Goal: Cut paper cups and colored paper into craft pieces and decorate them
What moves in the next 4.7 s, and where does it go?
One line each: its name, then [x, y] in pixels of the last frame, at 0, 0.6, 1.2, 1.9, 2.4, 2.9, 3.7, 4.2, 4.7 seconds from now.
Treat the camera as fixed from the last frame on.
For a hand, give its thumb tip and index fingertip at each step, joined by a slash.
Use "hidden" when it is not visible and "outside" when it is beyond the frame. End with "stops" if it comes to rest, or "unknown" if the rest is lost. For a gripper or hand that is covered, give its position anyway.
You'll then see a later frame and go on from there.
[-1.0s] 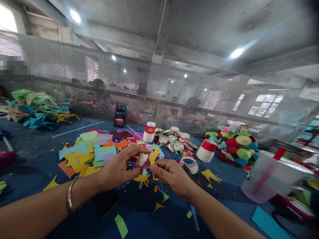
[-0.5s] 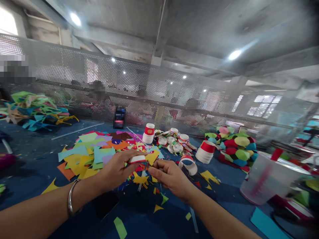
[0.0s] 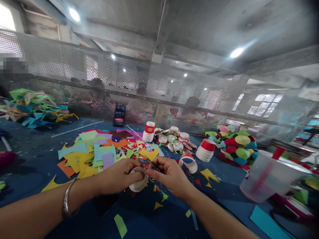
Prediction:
white paper cup base with red stripe: [138, 180] [136, 188] [139, 171] [141, 170] [139, 171] [138, 177] [139, 175] [148, 170] [145, 167]
small dark-handled scissors: [154, 166] [152, 170] [155, 165] [156, 170] [155, 171] [153, 169] [154, 163] [156, 159] [154, 158]
left hand: [143, 175]/[140, 182] [144, 184]/[141, 191] [145, 170]/[138, 178] [147, 174]/[141, 179] [145, 178]/[137, 182] [143, 177]/[136, 182] [142, 182]/[141, 181] [146, 188]/[151, 163] [147, 181]/[145, 161]
right hand: [146, 171]/[150, 172] [144, 177]/[148, 180] [149, 169]/[154, 174] [148, 173]/[155, 180] [148, 174]/[156, 183] [148, 171]/[159, 182] [150, 164]/[156, 174] [150, 163]/[152, 170] [149, 162]/[153, 172]

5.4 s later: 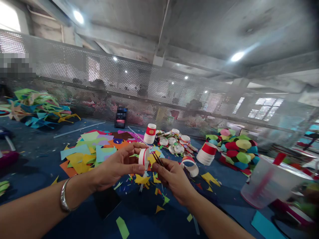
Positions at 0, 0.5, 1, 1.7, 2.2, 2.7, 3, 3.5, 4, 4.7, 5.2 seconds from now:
white paper cup base with red stripe: [144, 159] [141, 155] [142, 158] [143, 160] [143, 161] [143, 161] [143, 161] [144, 159] [141, 168] [138, 188] [137, 189]
small dark-handled scissors: [158, 160] [151, 164] [151, 167] [150, 170] [150, 170] [152, 169] [152, 169] [153, 167] [156, 166] [154, 174] [154, 174]
left hand: [145, 169]/[147, 149] [144, 164]/[146, 147] [144, 168]/[147, 150] [144, 169]/[149, 152] [145, 171]/[148, 153] [140, 171]/[152, 156] [140, 172]/[152, 157] [142, 169]/[151, 150] [143, 164]/[141, 173] [143, 182]/[135, 188] [145, 184]/[139, 191]
right hand: [153, 163]/[155, 171] [154, 163]/[153, 172] [151, 168]/[152, 177] [150, 170]/[153, 181] [148, 171]/[156, 183] [152, 167]/[152, 181] [151, 168]/[152, 182] [152, 165]/[155, 179] [151, 169]/[156, 176] [146, 180]/[151, 184] [146, 180]/[151, 185]

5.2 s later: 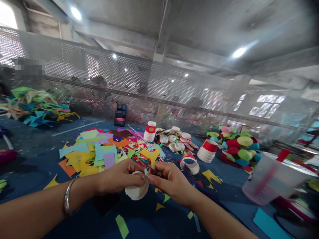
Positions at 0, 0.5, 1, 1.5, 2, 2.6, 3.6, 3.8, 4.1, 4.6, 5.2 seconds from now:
white paper cup base with red stripe: [137, 187] [140, 183] [141, 169] [141, 171] [141, 175] [141, 172] [140, 164] [139, 161] [141, 166] [145, 170] [144, 171]
small dark-handled scissors: [154, 172] [156, 169] [153, 168] [156, 172] [154, 170] [153, 165] [155, 159] stops
left hand: [145, 182]/[139, 189] [148, 178]/[140, 186] [145, 168]/[139, 175] [148, 172]/[140, 178] [146, 174]/[137, 178] [145, 173]/[142, 172] [143, 169]/[146, 164] [142, 168]/[145, 155] [144, 173]/[149, 163] [146, 184]/[154, 162] [142, 187]/[152, 162]
right hand: [146, 178]/[151, 182] [149, 173]/[154, 180] [151, 170]/[154, 176] [151, 174]/[159, 182] [149, 172]/[158, 181] [151, 166]/[160, 179] [155, 159]/[157, 171] [157, 155]/[156, 167] [152, 160]/[153, 168] [152, 165]/[153, 168] [151, 165]/[152, 169]

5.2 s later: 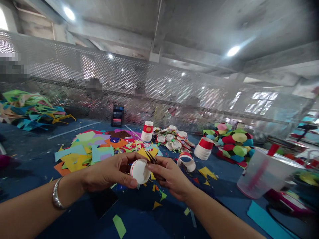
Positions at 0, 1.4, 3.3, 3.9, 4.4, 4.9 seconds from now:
white paper cup base with red stripe: [141, 171] [160, 220] [125, 173] [128, 184] [131, 183] [139, 177]
small dark-handled scissors: [153, 159] [156, 161] [157, 165] [155, 172] [152, 173] [155, 177]
left hand: [138, 187]/[148, 162] outside/[161, 233] unknown
right hand: [147, 165]/[148, 168] [148, 163]/[153, 168] [155, 167]/[158, 168] [152, 176]/[156, 173] [152, 177]/[155, 173] [156, 164]/[158, 168]

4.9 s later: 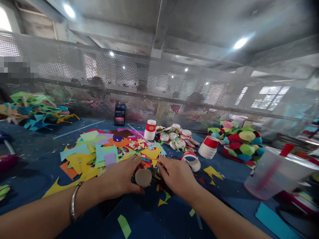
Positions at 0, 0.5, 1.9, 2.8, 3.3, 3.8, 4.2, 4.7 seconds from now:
white paper cup base with red stripe: [143, 177] [143, 176] [142, 168] [140, 165] [141, 161] stops
small dark-handled scissors: [159, 177] [162, 182] [157, 174] [161, 173] [161, 171] [159, 170] [155, 168] [156, 169]
left hand: [144, 193]/[142, 168] [134, 152]/[129, 157] [137, 162]/[134, 164] [143, 164]/[141, 161] [146, 169]/[146, 161] [148, 166]/[140, 162] [147, 167]/[139, 164] [147, 167]/[141, 165]
right hand: [160, 164]/[162, 168] [160, 162]/[165, 170] [159, 180]/[159, 180] [161, 165]/[159, 167] [156, 158]/[159, 167] [155, 159]/[152, 171] [153, 161]/[152, 173] [154, 161]/[154, 174]

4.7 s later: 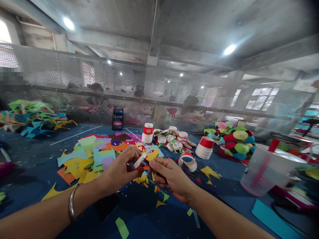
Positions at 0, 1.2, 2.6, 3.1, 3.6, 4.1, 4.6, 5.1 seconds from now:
white paper cup base with red stripe: [140, 161] [139, 161] [138, 173] [137, 166] [138, 167] [138, 169] [139, 171] [138, 186]
small dark-handled scissors: [152, 168] [151, 167] [154, 163] [154, 162] [154, 163] [153, 164] [153, 164] [155, 171]
left hand: [144, 168]/[139, 167] [142, 167]/[134, 166] [144, 174]/[147, 174] [144, 165]/[143, 163] [145, 167]/[144, 166] [144, 169]/[144, 167] [145, 170]/[142, 167] [141, 182]/[143, 176]
right hand: [150, 161]/[151, 174] [150, 162]/[152, 175] [146, 169]/[152, 173] [149, 162]/[156, 172] [148, 165]/[156, 174] [149, 166]/[158, 177] [149, 165]/[160, 177] [149, 174]/[158, 177]

